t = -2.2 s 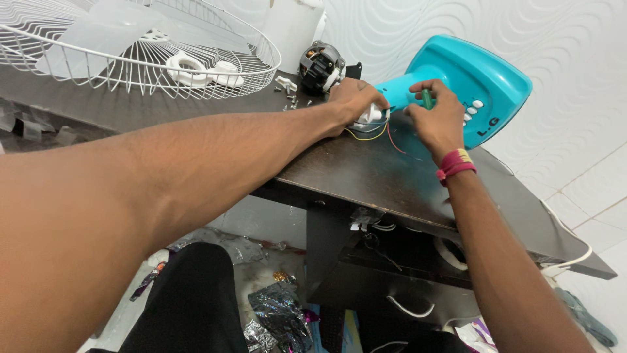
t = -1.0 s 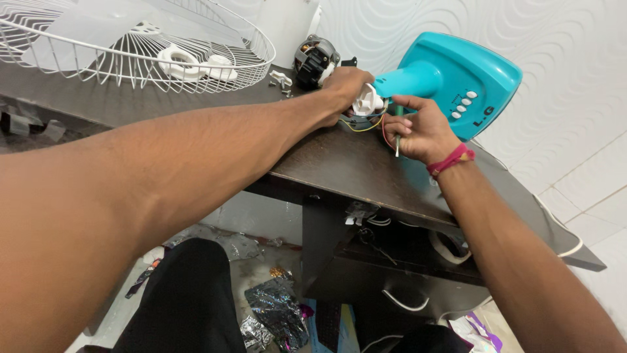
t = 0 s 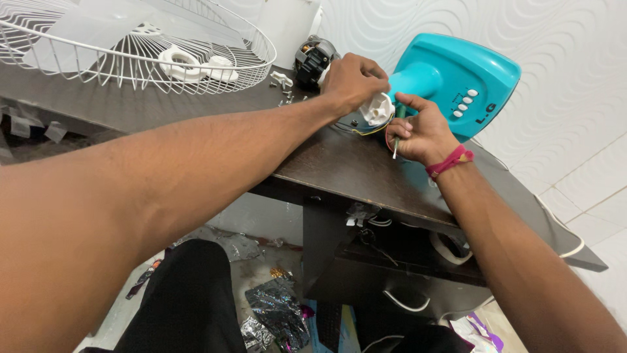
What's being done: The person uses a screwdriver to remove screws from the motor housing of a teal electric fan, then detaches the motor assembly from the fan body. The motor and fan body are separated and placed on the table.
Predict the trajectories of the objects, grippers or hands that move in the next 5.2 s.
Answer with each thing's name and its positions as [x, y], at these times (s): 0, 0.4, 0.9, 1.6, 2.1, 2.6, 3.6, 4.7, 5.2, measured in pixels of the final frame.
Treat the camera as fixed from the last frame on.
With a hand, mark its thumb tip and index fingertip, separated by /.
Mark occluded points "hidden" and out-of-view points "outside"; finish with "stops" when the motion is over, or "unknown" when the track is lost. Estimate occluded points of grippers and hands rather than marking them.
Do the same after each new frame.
teal fan body: [451, 83] [454, 81] [457, 80] [458, 80] [464, 82] [474, 88] stops
green-handled screwdriver: [399, 124] [400, 122] [407, 122] [413, 125] [415, 125] [430, 125] [430, 125] [377, 121] [396, 105]
white plastic neck bracket: [376, 108] [381, 100] [381, 100] [389, 96] [391, 91] [376, 66] [369, 80] [363, 95] [363, 95]
long metal bolt: hidden hidden [353, 99] hidden hidden [357, 100] [357, 100] [357, 100] [368, 85]
left hand: [387, 87]/[385, 80] [388, 69]/[382, 72] [349, 63]/[346, 57] [381, 63]/[364, 68] [398, 90]/[373, 83] [390, 82]/[365, 52] [359, 100]/[356, 66] [342, 73]/[330, 66] [333, 102]/[329, 74]
right hand: [400, 95]/[400, 112] [398, 87]/[395, 110] [409, 79]/[400, 102] [410, 80]/[408, 103] [417, 80]/[414, 103] [439, 83]/[431, 101] [432, 86]/[428, 103] [366, 121]/[356, 110] [376, 111]/[381, 107]

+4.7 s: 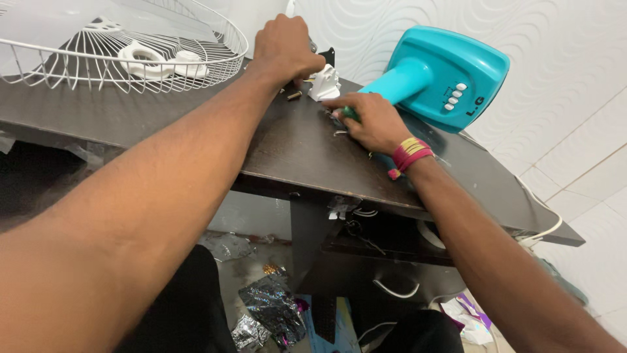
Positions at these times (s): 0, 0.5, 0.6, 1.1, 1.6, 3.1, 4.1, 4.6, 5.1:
green-handled screwdriver: [349, 114] [367, 96] [375, 91] [396, 79] [416, 74] stops
long metal bolt: [294, 95] [318, 77] [323, 74] [349, 55] [373, 58] [372, 56] [372, 62] stops
small metal nut: hidden hidden hidden [362, 74] [382, 62] [380, 58] [377, 65] stops
left hand: [310, 65]/[298, 58] [304, 96]/[298, 67] [306, 96]/[304, 70] [344, 42]/[352, 47] [361, 49]/[364, 52] [362, 51]/[365, 51] stops
right hand: [337, 114]/[327, 103] [347, 103]/[352, 99] [351, 98]/[355, 93] [358, 79]/[365, 71] [374, 63]/[382, 57] [384, 55]/[380, 60] [401, 51]/[382, 72] [387, 60]/[384, 65] [374, 72]/[388, 54]

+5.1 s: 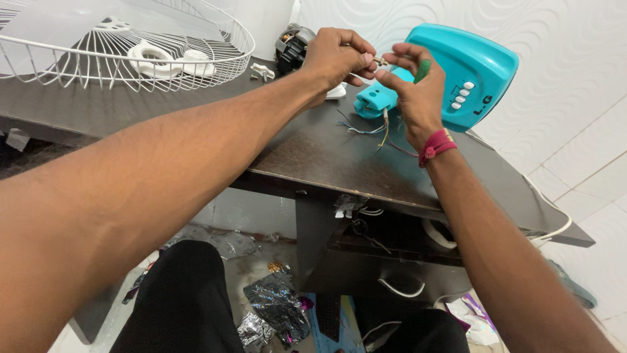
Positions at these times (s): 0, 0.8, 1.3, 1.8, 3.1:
green-handled screwdriver: [421, 72] [423, 69] [421, 70] [418, 72] [396, 86]
left hand: [368, 55]/[372, 54] [370, 56]/[375, 55] [376, 60]/[379, 57] [377, 65]/[379, 57] [275, 70]/[270, 53]
right hand: [381, 71]/[396, 52] [391, 59]/[399, 51] [384, 62]/[392, 57] [392, 57]/[385, 72] [373, 85]/[369, 98]

